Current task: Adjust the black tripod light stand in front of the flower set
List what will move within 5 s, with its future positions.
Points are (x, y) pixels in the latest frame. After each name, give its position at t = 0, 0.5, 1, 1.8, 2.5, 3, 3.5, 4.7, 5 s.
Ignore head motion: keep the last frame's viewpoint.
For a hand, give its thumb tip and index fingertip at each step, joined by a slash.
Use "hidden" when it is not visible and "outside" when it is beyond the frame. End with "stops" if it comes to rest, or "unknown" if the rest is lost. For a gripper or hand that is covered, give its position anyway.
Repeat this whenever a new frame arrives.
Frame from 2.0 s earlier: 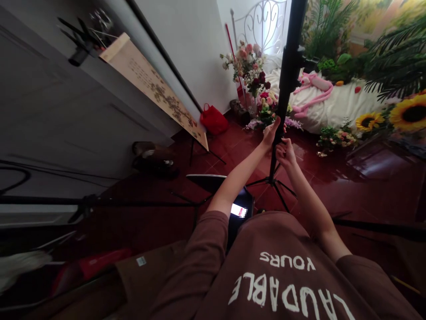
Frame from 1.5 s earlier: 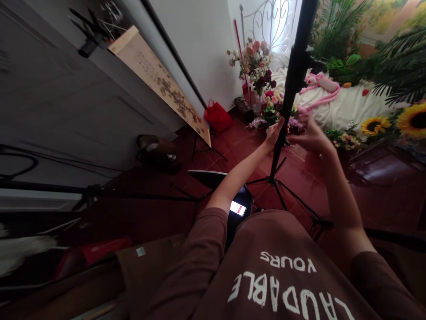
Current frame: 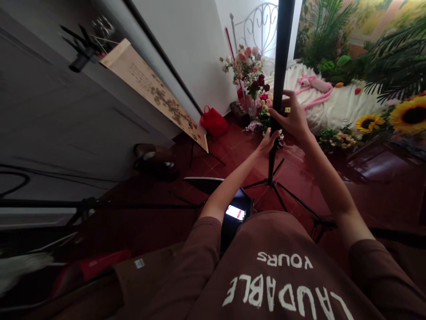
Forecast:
black tripod light stand: (276, 124) (276, 125) (276, 125) (277, 126) (277, 126) (270, 139) stops
black tripod light stand with lamp head: (399, 238) (399, 238) (399, 238) (399, 238) (399, 238) (399, 238) (399, 238) outside outside
right hand: (272, 111)/(278, 99) (279, 145)/(281, 158) (280, 143)/(279, 147) (276, 144)/(282, 150) (273, 139)/(284, 153) (276, 169)/(276, 176) (332, 215)/(328, 217) outside outside

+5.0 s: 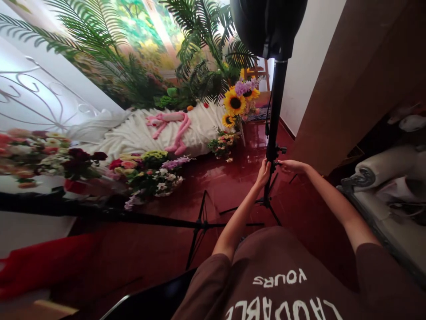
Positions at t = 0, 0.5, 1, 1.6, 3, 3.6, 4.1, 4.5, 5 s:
right hand: (277, 161)/(283, 168) (277, 166)/(279, 164) (278, 160)/(278, 164) (256, 151)/(261, 158) (275, 147)/(275, 144) (282, 163)/(277, 161) unknown

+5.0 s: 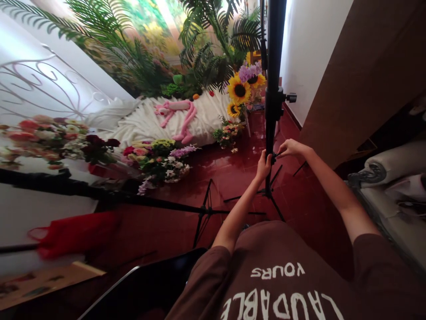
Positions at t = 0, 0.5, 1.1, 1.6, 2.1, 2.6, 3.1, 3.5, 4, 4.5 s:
black tripod light stand: (126, 199) (126, 199) (126, 199) (126, 199) (72, 190) (71, 189) (69, 188) (52, 187) (31, 187) (63, 183)
black tripod light stand with lamp head: (270, 144) (270, 144) (284, 161) stops
left hand: (271, 154)/(271, 151) (271, 155)/(270, 150) (254, 189)/(252, 191) (98, 213)/(103, 209) (85, 193)/(93, 189) (74, 197)/(92, 191) (74, 198)/(90, 192) unknown
right hand: (278, 158)/(278, 157) (278, 154)/(280, 157) (284, 158)/(279, 165) (203, 184)/(204, 188) (113, 195)/(109, 202) (103, 194)/(111, 203) (89, 207)/(98, 193) outside/(31, 203) outside (81, 208)/(114, 202)

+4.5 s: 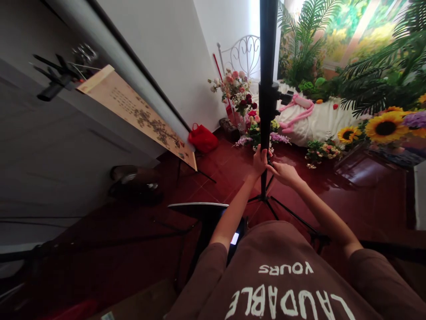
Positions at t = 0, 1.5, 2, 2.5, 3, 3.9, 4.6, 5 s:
black tripod light stand: (265, 140) (263, 151) stops
black tripod light stand with lamp head: (389, 250) (389, 250) (389, 250) (401, 244) (373, 208) (379, 204) (381, 203) (383, 205)
left hand: (265, 148)/(269, 152) (279, 180)/(272, 173) (416, 247)/(416, 240) (420, 266)/(425, 257) (387, 228)/(396, 228) (405, 214)/(397, 219) stops
right hand: (266, 165)/(275, 173) (303, 177)/(298, 186) (422, 261)/(411, 262) (386, 246)/(399, 243) (358, 213)/(354, 213) (397, 219)/(392, 232) (393, 227)/(402, 222) outside

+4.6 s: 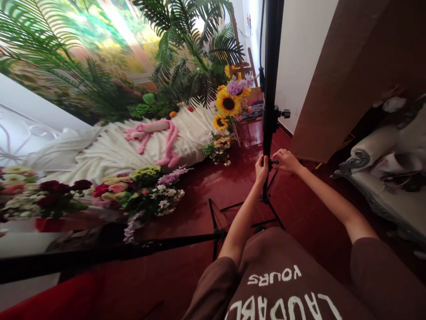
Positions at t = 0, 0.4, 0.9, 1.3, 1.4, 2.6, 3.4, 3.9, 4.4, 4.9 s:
left hand: (266, 156)/(270, 160) (267, 157)/(269, 158) (271, 164)/(268, 160) (270, 165)/(267, 159) (271, 165)/(267, 159) (269, 154)/(267, 147) (268, 145)/(269, 147) stops
right hand: (274, 164)/(273, 157) (259, 115)/(258, 120) (256, 148)/(260, 151) (269, 165)/(270, 156) (273, 165)/(271, 157) (278, 142)/(276, 153) (282, 145)/(279, 149) (258, 119)/(255, 125) (270, 137)/(271, 134) (278, 152)/(279, 148)

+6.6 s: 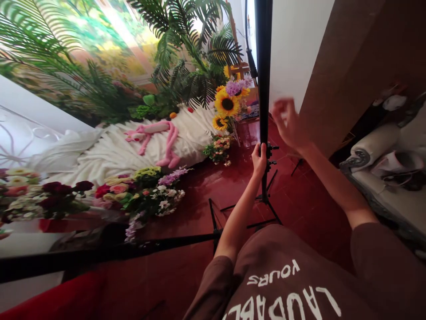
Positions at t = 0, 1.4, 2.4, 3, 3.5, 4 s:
black tripod light stand: (116, 252) (116, 252) (116, 252) (116, 252) (93, 248) (73, 261)
black tripod light stand with lamp head: (264, 142) (263, 141) (268, 157) stops
left hand: (264, 144)/(268, 146) (263, 144)/(268, 145) (253, 187)/(254, 186) (123, 272)/(143, 262) (95, 269)/(122, 246) (99, 267)/(123, 247)
right hand: (272, 108)/(274, 103) (273, 148)/(275, 152) (275, 155)/(281, 164) (170, 227)/(187, 233) (132, 252)/(156, 249) outside

